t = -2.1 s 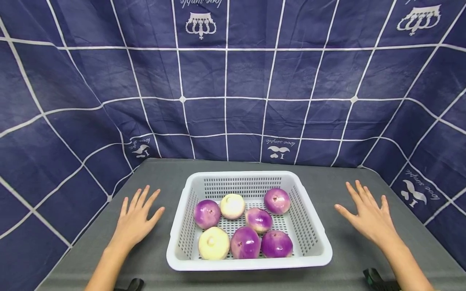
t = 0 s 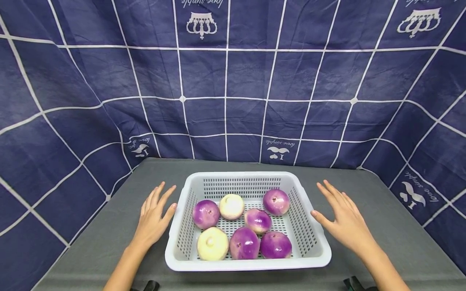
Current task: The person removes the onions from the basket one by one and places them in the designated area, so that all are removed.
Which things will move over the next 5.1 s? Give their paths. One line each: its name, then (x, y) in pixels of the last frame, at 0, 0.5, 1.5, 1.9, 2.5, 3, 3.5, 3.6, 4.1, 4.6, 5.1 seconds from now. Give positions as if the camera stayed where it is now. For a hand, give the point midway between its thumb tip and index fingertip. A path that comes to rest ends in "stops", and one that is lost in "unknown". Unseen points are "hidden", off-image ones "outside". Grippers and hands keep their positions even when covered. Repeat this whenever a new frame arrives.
purple onion: (276, 246) (276, 246) (276, 246) (276, 246) (276, 246) (276, 246) (275, 243) (275, 243) (276, 242) (278, 237) (291, 217)
left hand: (171, 198) (173, 198) (182, 207) (184, 208) (187, 207) (186, 208) stops
right hand: (314, 200) (302, 204) (273, 219) (266, 225) (263, 233) (264, 236) (265, 237) (265, 237) (268, 243) (271, 236) (289, 216)

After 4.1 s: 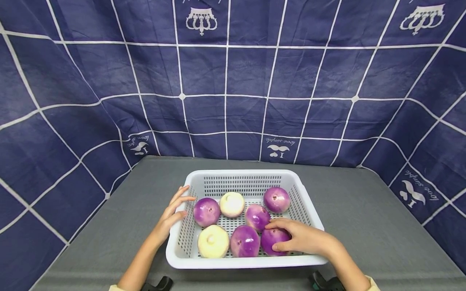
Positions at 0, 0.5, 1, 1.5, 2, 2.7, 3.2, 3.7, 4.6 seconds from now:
purple onion: (276, 241) (278, 235) (291, 215) (307, 202) (324, 186) (325, 192) (321, 199) (324, 201) (325, 201)
right hand: (268, 242) (272, 235) (289, 215) (307, 201) (324, 186) (326, 191) (323, 199) (327, 199) (328, 196)

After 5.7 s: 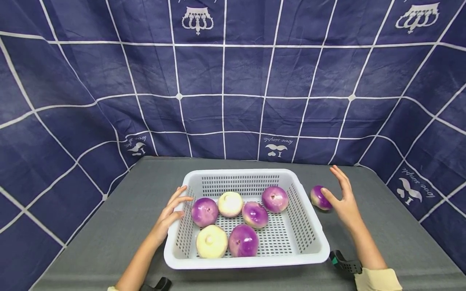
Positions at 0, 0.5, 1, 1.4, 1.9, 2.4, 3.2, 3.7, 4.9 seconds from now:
purple onion: (275, 199) (275, 199) (275, 199) (275, 199) (275, 199) (274, 199) (275, 204) (273, 200) (291, 188)
right hand: (328, 181) (313, 180) (287, 183) (276, 193) (267, 197) (267, 201) (268, 208) (266, 202) (290, 189)

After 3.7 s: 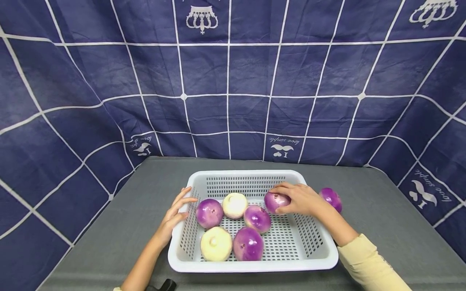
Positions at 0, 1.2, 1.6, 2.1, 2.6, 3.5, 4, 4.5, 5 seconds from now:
purple onion: (278, 202) (297, 190) (310, 194) (324, 199) (337, 195) (356, 197) (352, 199) (354, 203) (355, 204)
right hand: (272, 204) (296, 191) (308, 196) (323, 201) (339, 193) (358, 195) stops

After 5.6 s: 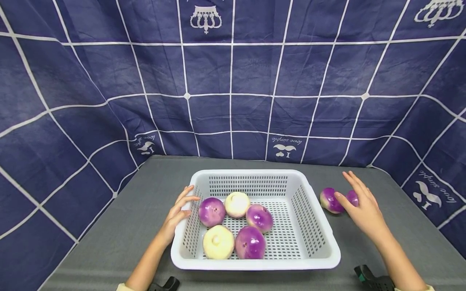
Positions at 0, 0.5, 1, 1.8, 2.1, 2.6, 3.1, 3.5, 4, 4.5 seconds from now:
right hand: (341, 184) (314, 193) (281, 204) (250, 228) (242, 233) (238, 239) (238, 247) (238, 250) stops

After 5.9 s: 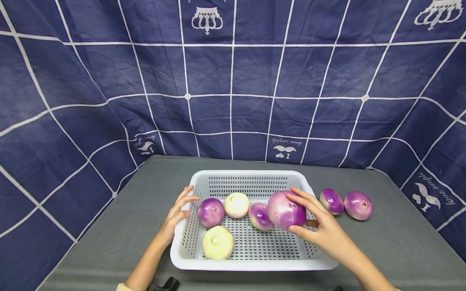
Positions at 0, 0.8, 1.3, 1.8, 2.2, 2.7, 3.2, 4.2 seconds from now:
purple onion: (287, 210) (337, 187) (356, 184) (376, 187) (388, 194) (387, 203) stops
right hand: (287, 214) (339, 189) (360, 183) (381, 185) (395, 191) (394, 200) (392, 202) (395, 196)

